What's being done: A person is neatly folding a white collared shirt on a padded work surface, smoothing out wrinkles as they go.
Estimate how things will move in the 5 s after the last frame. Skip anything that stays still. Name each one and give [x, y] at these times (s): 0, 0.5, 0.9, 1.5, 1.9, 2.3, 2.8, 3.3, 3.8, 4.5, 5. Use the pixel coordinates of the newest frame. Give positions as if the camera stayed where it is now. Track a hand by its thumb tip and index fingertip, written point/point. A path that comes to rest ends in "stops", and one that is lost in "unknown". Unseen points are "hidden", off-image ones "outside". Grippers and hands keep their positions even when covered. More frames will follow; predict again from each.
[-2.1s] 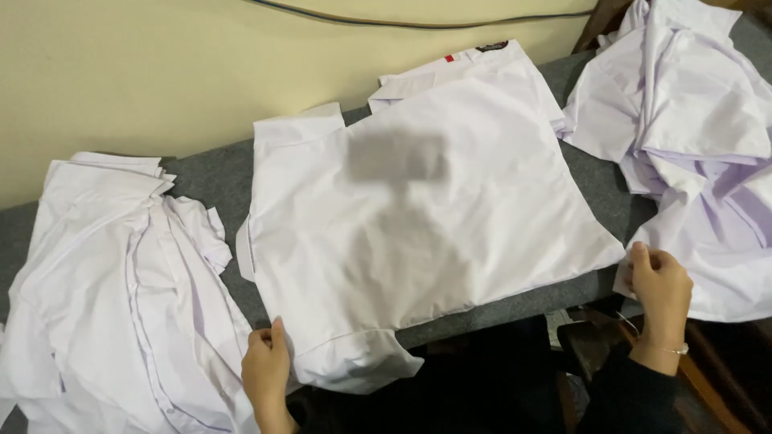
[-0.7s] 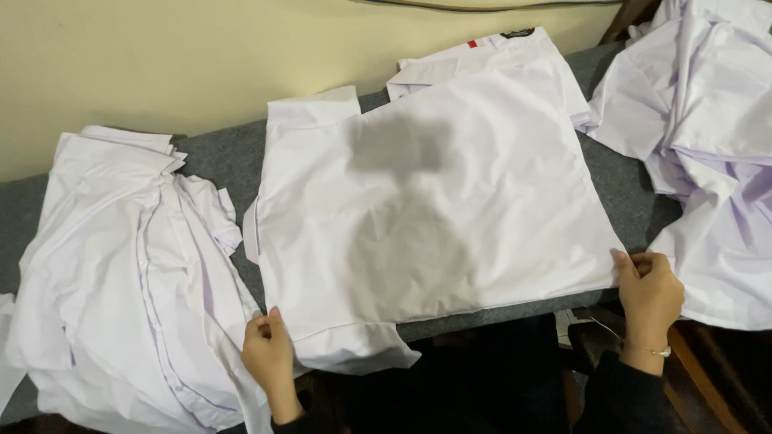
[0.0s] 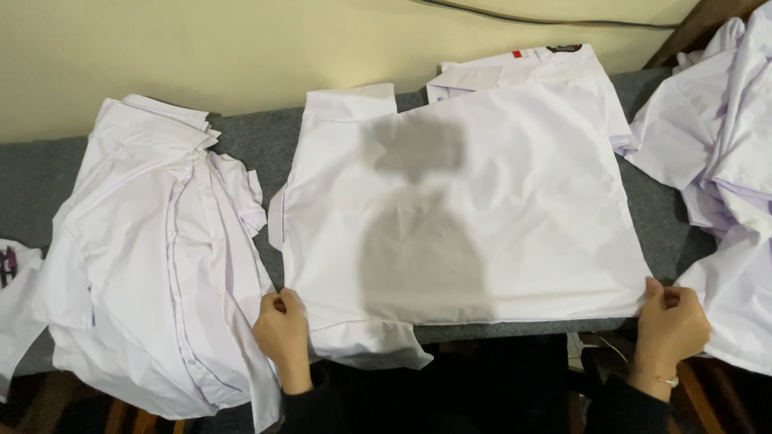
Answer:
left hand: [284, 292]/[289, 302] [289, 279]/[287, 294] [289, 278]/[284, 289] [414, 241]/[410, 216] [313, 220]/[339, 208] [286, 224]/[298, 212] [416, 200]/[435, 181] [404, 202]/[424, 185] [287, 221]/[309, 202] [396, 258]/[404, 239] [269, 285]/[279, 263]
right hand: [653, 280]/[665, 296] [552, 263]/[561, 234] [586, 250]/[608, 227] [443, 228]/[429, 208] [551, 196]/[517, 190] [641, 195]/[623, 188] [493, 188]/[463, 175] [500, 200]/[474, 187] [676, 205]/[654, 192] [486, 259]/[463, 243] [695, 267]/[666, 248]

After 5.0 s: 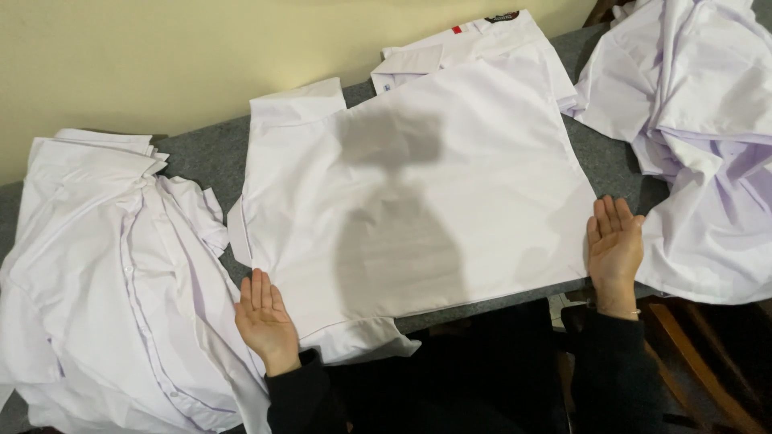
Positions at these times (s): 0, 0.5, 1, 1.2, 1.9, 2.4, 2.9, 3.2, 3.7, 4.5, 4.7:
white collared shirt: [413, 197] [416, 195] [415, 197] [415, 198] [410, 203] [395, 195] [396, 186] stops
left hand: [235, 303]/[245, 279] [356, 267]/[365, 247] [250, 294]/[244, 282] [247, 265]/[244, 270] [252, 271]/[249, 280] [255, 282]/[255, 289] [254, 284]/[261, 293] [253, 286]/[259, 299] [255, 280]/[258, 295] stops
right hand: [644, 217]/[619, 201] [460, 253]/[438, 239] [595, 215]/[597, 196] [534, 197]/[534, 184] [528, 193]/[560, 168] [266, 149]/[260, 147] [256, 137]/[261, 140] [256, 136]/[260, 134] [245, 185]/[251, 183] stops

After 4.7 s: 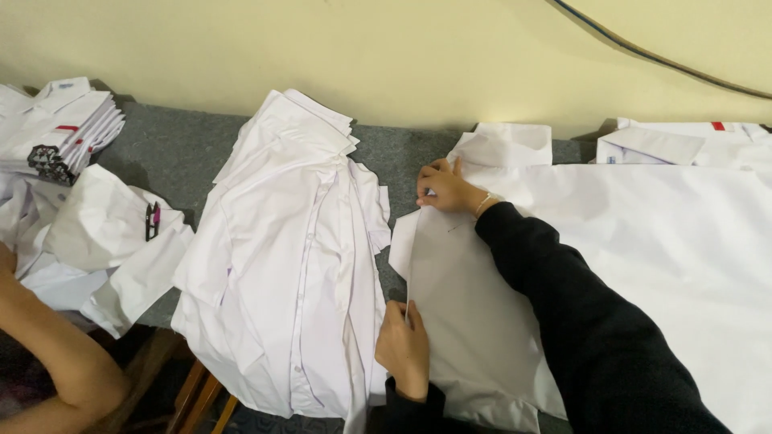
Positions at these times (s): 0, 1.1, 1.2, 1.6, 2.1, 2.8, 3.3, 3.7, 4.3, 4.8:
left hand: [409, 304]/[407, 316] [405, 308]/[395, 302] [406, 309]/[391, 298] [469, 293]/[454, 260] [466, 295]/[449, 261] [467, 297]/[451, 263] [451, 266]/[443, 254] [435, 194]/[423, 205] [429, 196]/[422, 206] [426, 199]/[422, 205]
right hand: [418, 203]/[426, 202] [424, 192]/[424, 177] [434, 198]/[428, 179] [455, 262]/[441, 222] [443, 258]/[429, 227] [446, 208]/[433, 191] [466, 146]/[458, 142] [449, 159]/[454, 153] [450, 151]/[458, 150] [448, 179]/[451, 178]

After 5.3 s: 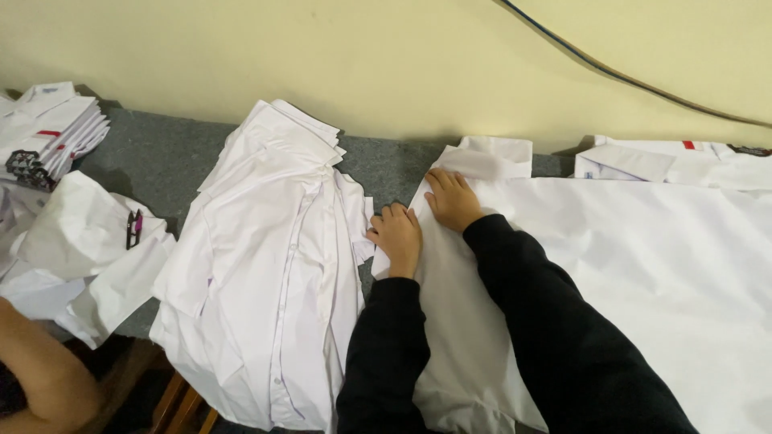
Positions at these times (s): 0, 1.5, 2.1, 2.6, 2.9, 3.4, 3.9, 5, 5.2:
white collared shirt: [577, 293] [584, 309] [582, 306] [579, 302] [575, 301] [579, 302] [591, 303] [591, 307] [594, 309]
left hand: [411, 211]/[404, 217] [398, 355]/[385, 364] [399, 354]/[386, 360] [396, 353]/[385, 362] [396, 354]/[384, 363] [384, 359]/[379, 361] [484, 312]/[467, 276] [449, 346]/[418, 312] [446, 347]/[419, 311]
right hand: [424, 193]/[426, 174] [403, 271]/[401, 245] [404, 269]/[403, 231] [405, 259]/[406, 225] [406, 259]/[403, 226] [440, 231]/[444, 199] [507, 336]/[517, 297] outside outside

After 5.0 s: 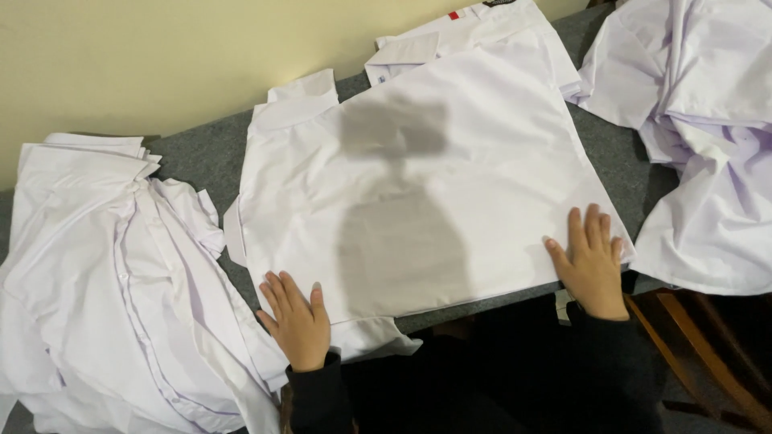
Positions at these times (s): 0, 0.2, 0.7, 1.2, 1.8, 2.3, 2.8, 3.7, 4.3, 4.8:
left hand: [316, 288]/[280, 274] [310, 291]/[281, 272] [274, 328]/[258, 331] [273, 330]/[273, 338] [277, 333]/[258, 320] [274, 344]/[277, 316] [260, 331]/[271, 326] [257, 281]/[263, 285] [259, 280]/[262, 281] [279, 303]/[262, 276]
right hand: [547, 238]/[576, 205] [559, 241]/[587, 213] [626, 245]/[642, 237] [626, 239]/[630, 256] [631, 235]/[628, 232] [653, 254]/[624, 232] [660, 238]/[631, 230] [600, 183]/[614, 189] [607, 180]/[616, 191] [601, 183]/[613, 194]

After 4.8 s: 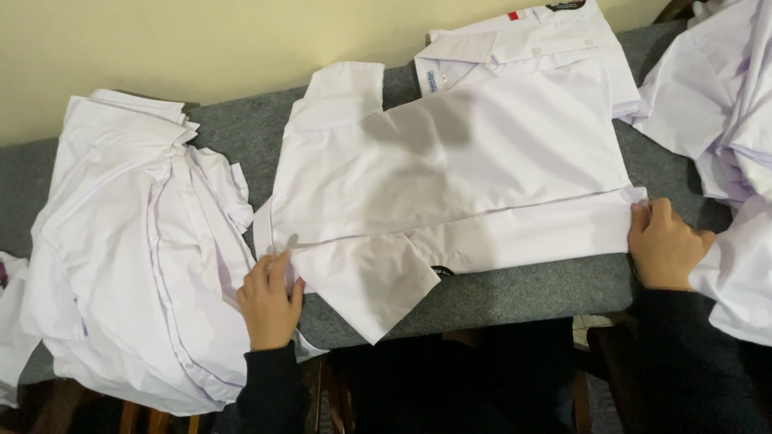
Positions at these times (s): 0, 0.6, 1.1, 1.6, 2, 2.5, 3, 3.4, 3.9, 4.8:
left hand: [298, 282]/[286, 253] [308, 207]/[303, 225] [304, 188]/[300, 196] [302, 227]/[284, 221] [305, 222]/[286, 228] [289, 241]/[281, 253] [284, 238]/[275, 245] [286, 239]/[281, 243] [426, 251]/[423, 234] [420, 265]/[423, 228]
right hand: [643, 206]/[654, 219] [642, 206]/[654, 216] [643, 202]/[653, 215] [647, 201]/[656, 209] [649, 196]/[656, 203] [644, 195]/[658, 207] [652, 192]/[663, 201] [645, 190]/[663, 181] [447, 263]/[449, 222] [494, 240]/[499, 208]

